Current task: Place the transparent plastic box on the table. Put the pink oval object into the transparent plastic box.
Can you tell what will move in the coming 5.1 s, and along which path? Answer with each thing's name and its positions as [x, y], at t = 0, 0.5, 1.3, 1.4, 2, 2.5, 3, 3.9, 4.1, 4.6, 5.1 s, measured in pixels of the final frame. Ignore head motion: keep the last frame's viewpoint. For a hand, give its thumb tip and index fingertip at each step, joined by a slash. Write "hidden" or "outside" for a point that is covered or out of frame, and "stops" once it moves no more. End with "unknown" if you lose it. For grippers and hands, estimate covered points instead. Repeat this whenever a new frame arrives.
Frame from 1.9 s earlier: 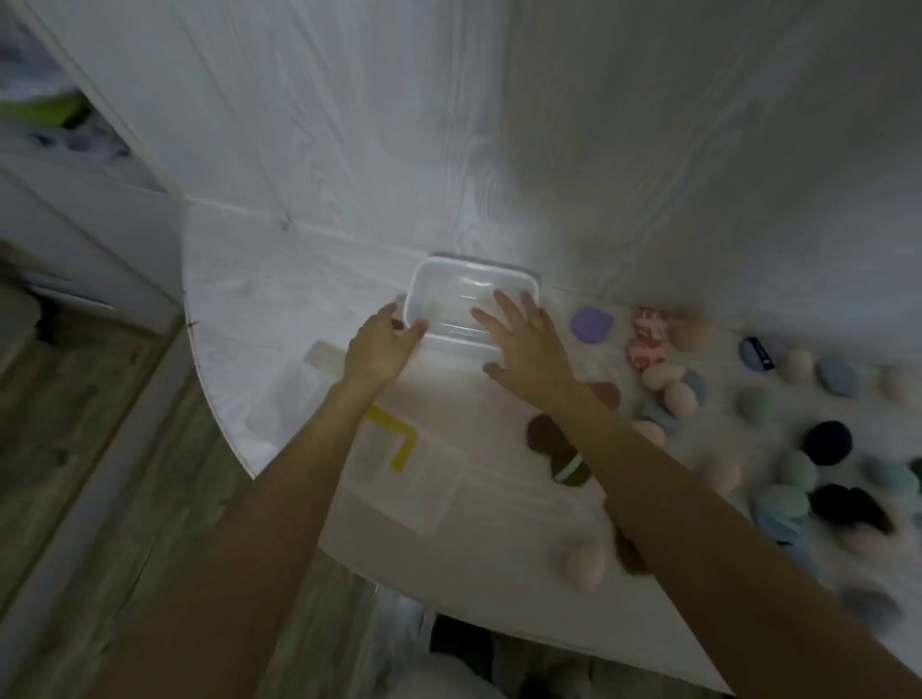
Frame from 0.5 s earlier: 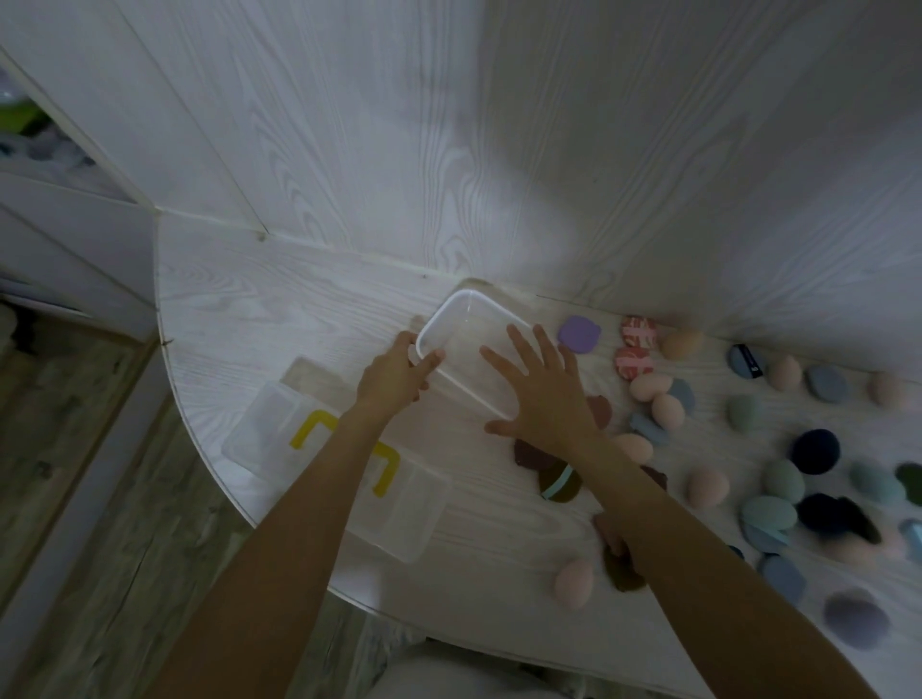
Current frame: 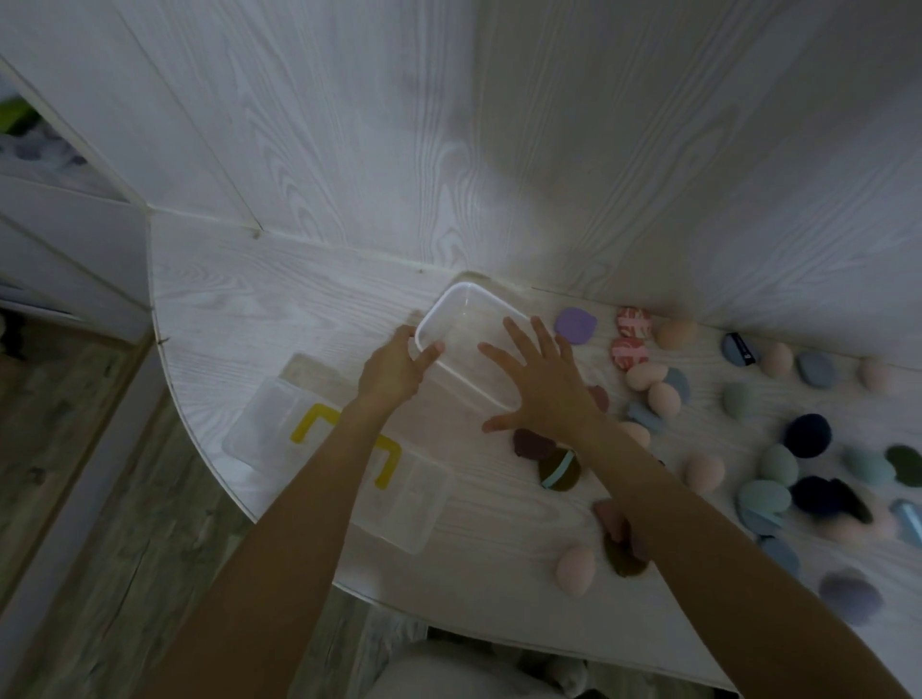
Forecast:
transparent plastic box with white-rimmed lid: [477, 346] [486, 334] [484, 329] [487, 331] [499, 320] stops
pink oval sponge: hidden [605, 461] [605, 461] [605, 461] [605, 461] [613, 463] [489, 369] [446, 350] hidden hidden hidden
pink oval sponge: [634, 435] [634, 435] [634, 435] [634, 435] [634, 435] [634, 435] [632, 426] [499, 348] [491, 354] [484, 368] [484, 368]
left hand: [441, 339]/[419, 337] [415, 339]/[417, 329] [423, 362]/[415, 333] [423, 356]/[416, 326] [456, 356]/[446, 318] [620, 479]/[603, 429] [479, 381]/[499, 361] [426, 389]/[445, 360] [447, 383]/[462, 348] [439, 389]/[460, 358] [493, 378]/[476, 365]
right hand: [483, 424]/[484, 338] [568, 265]/[551, 288] [554, 254]/[559, 251] [560, 254]/[566, 254] [598, 308]/[603, 280] [677, 473]/[667, 444] [632, 436]/[628, 405] [489, 351]/[505, 341] [483, 355]/[495, 345] [504, 347]/[500, 345] [640, 379]/[651, 374]

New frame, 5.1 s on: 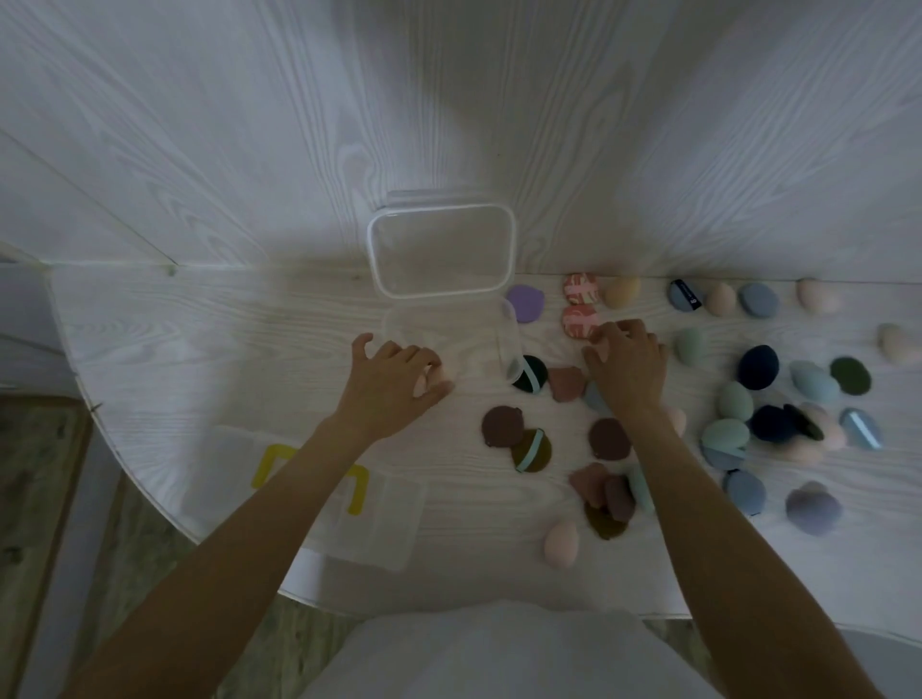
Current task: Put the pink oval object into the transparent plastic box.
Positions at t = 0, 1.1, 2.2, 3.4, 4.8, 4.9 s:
pink oval sponge: [612, 360] [467, 375] [479, 360] stops
pink oval sponge: [614, 350] [614, 350] [499, 352] [500, 362] stops
pink oval sponge: [560, 543] [560, 543] [560, 543] [560, 543] [409, 336] [411, 337]
pink oval sponge: [673, 421] [673, 421] [673, 421] [656, 437] [508, 355] [497, 347]
left hand: [447, 380]/[429, 369] [433, 400]/[443, 362] [449, 382]/[459, 360] [573, 478]/[564, 448] [400, 349]/[421, 329] [404, 346]/[417, 331]
right hand: [593, 348]/[603, 341] [460, 362]/[469, 355] [499, 359]/[496, 334] [653, 432]/[650, 415] [505, 360]/[496, 337] [494, 354]/[482, 329]

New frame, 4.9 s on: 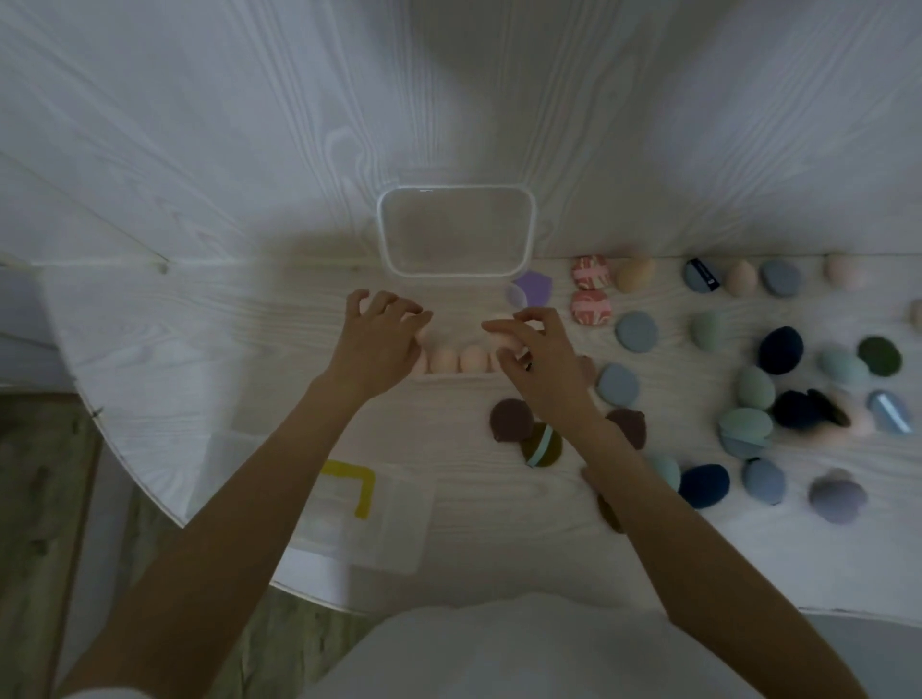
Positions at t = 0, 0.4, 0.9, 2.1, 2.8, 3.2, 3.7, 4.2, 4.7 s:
pink oval sponge: [504, 339] [453, 318] [435, 332] [465, 328] stops
peach oval sponge: [634, 274] [634, 274] [634, 274] [534, 294] [494, 323] stops
left hand: [406, 341]/[419, 324] [412, 344]/[414, 332] [433, 357]/[422, 312] [468, 375]/[465, 318] [475, 380]/[463, 310] [472, 382]/[458, 314] [474, 378]/[452, 310] [472, 381]/[455, 319] [473, 332]/[472, 308]
right hand: [501, 348]/[488, 321] [444, 322]/[462, 310] [441, 323]/[444, 314] [543, 307]/[540, 283] [502, 320]/[510, 310] [496, 319]/[506, 311] [507, 317]/[507, 307] [499, 316]/[507, 309] [530, 332]/[522, 314]

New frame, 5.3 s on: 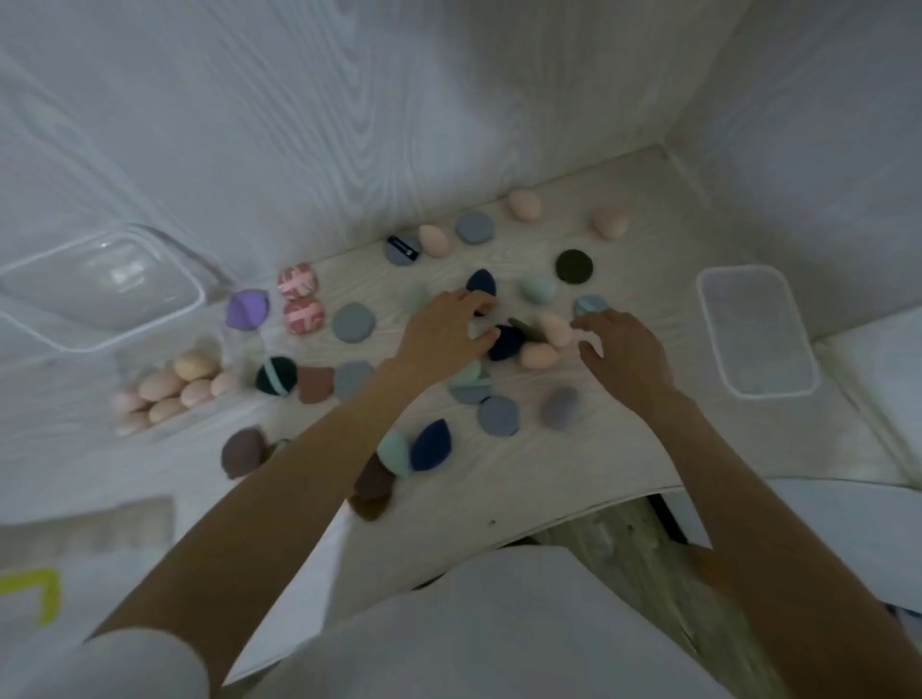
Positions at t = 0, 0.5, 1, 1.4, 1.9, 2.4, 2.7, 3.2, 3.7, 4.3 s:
pink oval sponge: [539, 355] [545, 352] [305, 385] [205, 337] [239, 353] [249, 368] [270, 370] stops
pink oval sponge: [555, 329] [556, 319] [417, 355] [298, 360] [286, 344] [269, 338] [235, 325] hidden hidden [271, 333]
left hand: [495, 327]/[491, 299] [537, 369]/[538, 344] [310, 395]/[280, 368] [191, 347]/[176, 333] [217, 367]/[211, 344] [208, 370]/[211, 367] [233, 389]/[220, 373] [240, 417]/[219, 388] [241, 418]/[219, 386] [291, 385]/[261, 346]
right hand: [585, 342]/[579, 323] [555, 328]/[557, 301] [408, 373]/[420, 342] [279, 380]/[300, 344] [269, 362]/[287, 333] [249, 356]/[264, 323] [219, 343]/[226, 313] [248, 381]/[230, 379] [249, 385]/[250, 379] [425, 255]/[416, 235]

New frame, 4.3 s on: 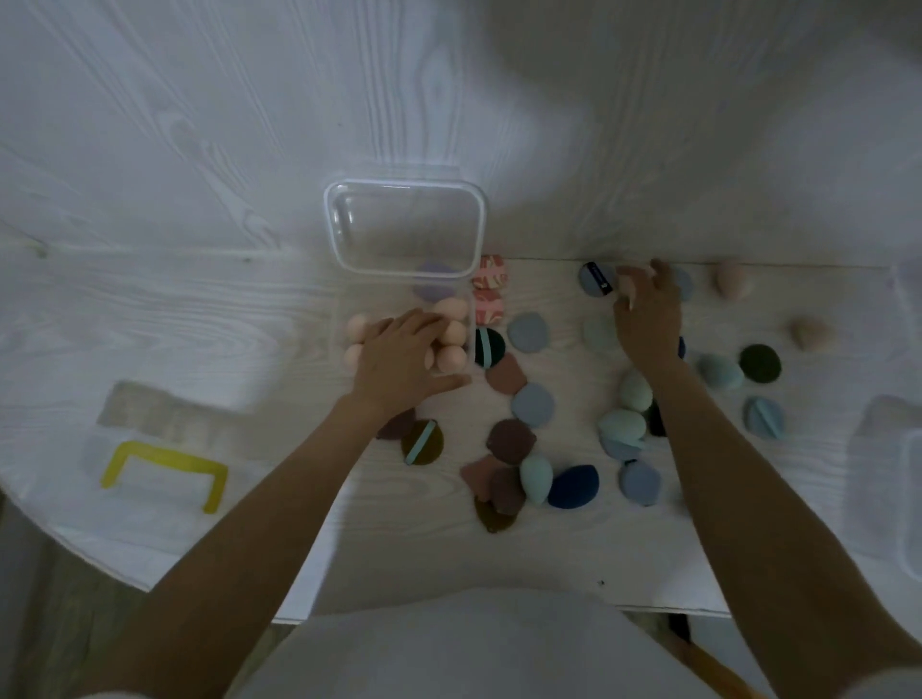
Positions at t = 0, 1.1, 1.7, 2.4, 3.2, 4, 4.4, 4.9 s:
pink oval sponge: [628, 285] [421, 299] [424, 309] [432, 314] stops
pink oval sponge: [733, 280] [733, 280] [733, 280] [733, 280] [734, 299] [401, 394] [304, 352] [340, 285]
pink oval sponge: [814, 336] [814, 336] [814, 336] [814, 336] [813, 330] [530, 361] [396, 301] [400, 308]
left hand: [470, 377]/[445, 324] [435, 382]/[416, 333] [436, 386]/[415, 334] [594, 359]/[600, 347] [736, 298]/[750, 281] [423, 402]/[398, 372] [325, 360]/[298, 333] [344, 299]/[329, 270]
right hand: [628, 297]/[624, 273] [430, 317]/[429, 314] [442, 329]/[441, 327] [646, 363]/[661, 369] [812, 342]/[815, 330] [523, 372]/[540, 346] [405, 322]/[395, 311] [409, 325]/[405, 327]

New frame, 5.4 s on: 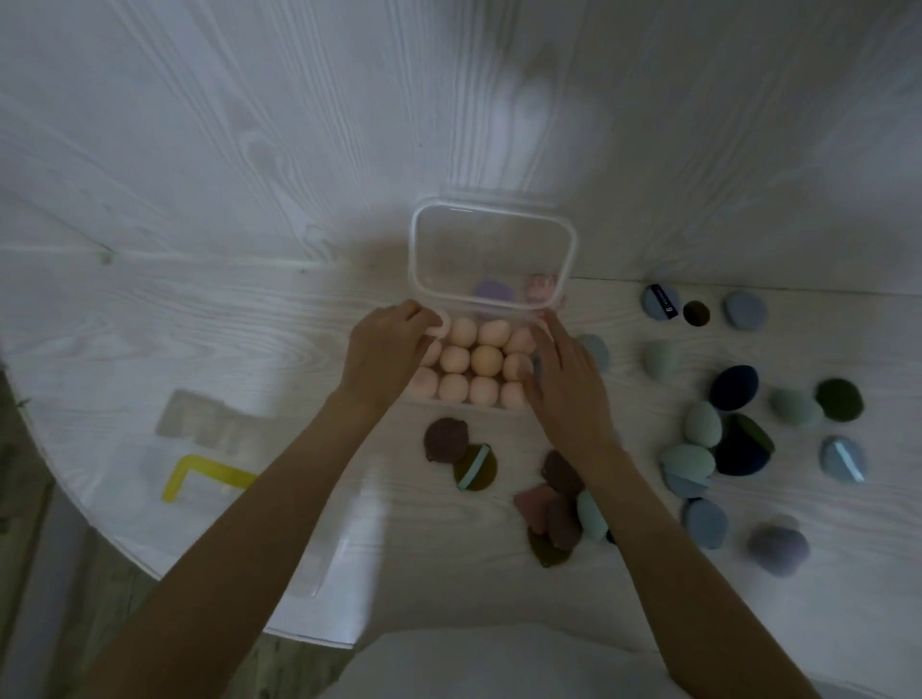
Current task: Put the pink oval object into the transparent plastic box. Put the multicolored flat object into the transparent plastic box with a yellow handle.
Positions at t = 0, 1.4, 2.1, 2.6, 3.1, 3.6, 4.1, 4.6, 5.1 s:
transparent plastic box with white-rimmed lid: [480, 339] [476, 339] [466, 369] [462, 362] [380, 324] [375, 333] stops
transparent box with yellow handle: [228, 493] [228, 493] [228, 493] [228, 493] [228, 493] [272, 487] [336, 460] [313, 471] [334, 453]
pink oval sponge: [436, 324] [327, 323] stops
left hand: [423, 343]/[430, 331] [427, 361]/[415, 348] [360, 339]/[358, 319] [414, 388]/[393, 339] [293, 379]/[279, 346] [208, 506]/[127, 482] [271, 493]/[237, 487] [204, 506]/[249, 495] [221, 504]/[222, 493]
right hand: [526, 366]/[536, 327] [538, 277]/[560, 216] [515, 382]/[507, 354] [479, 407]/[485, 374] [417, 372]/[407, 329] [323, 556]/[293, 453] [400, 540]/[377, 471] [364, 536]/[349, 462] [417, 358]/[423, 350]

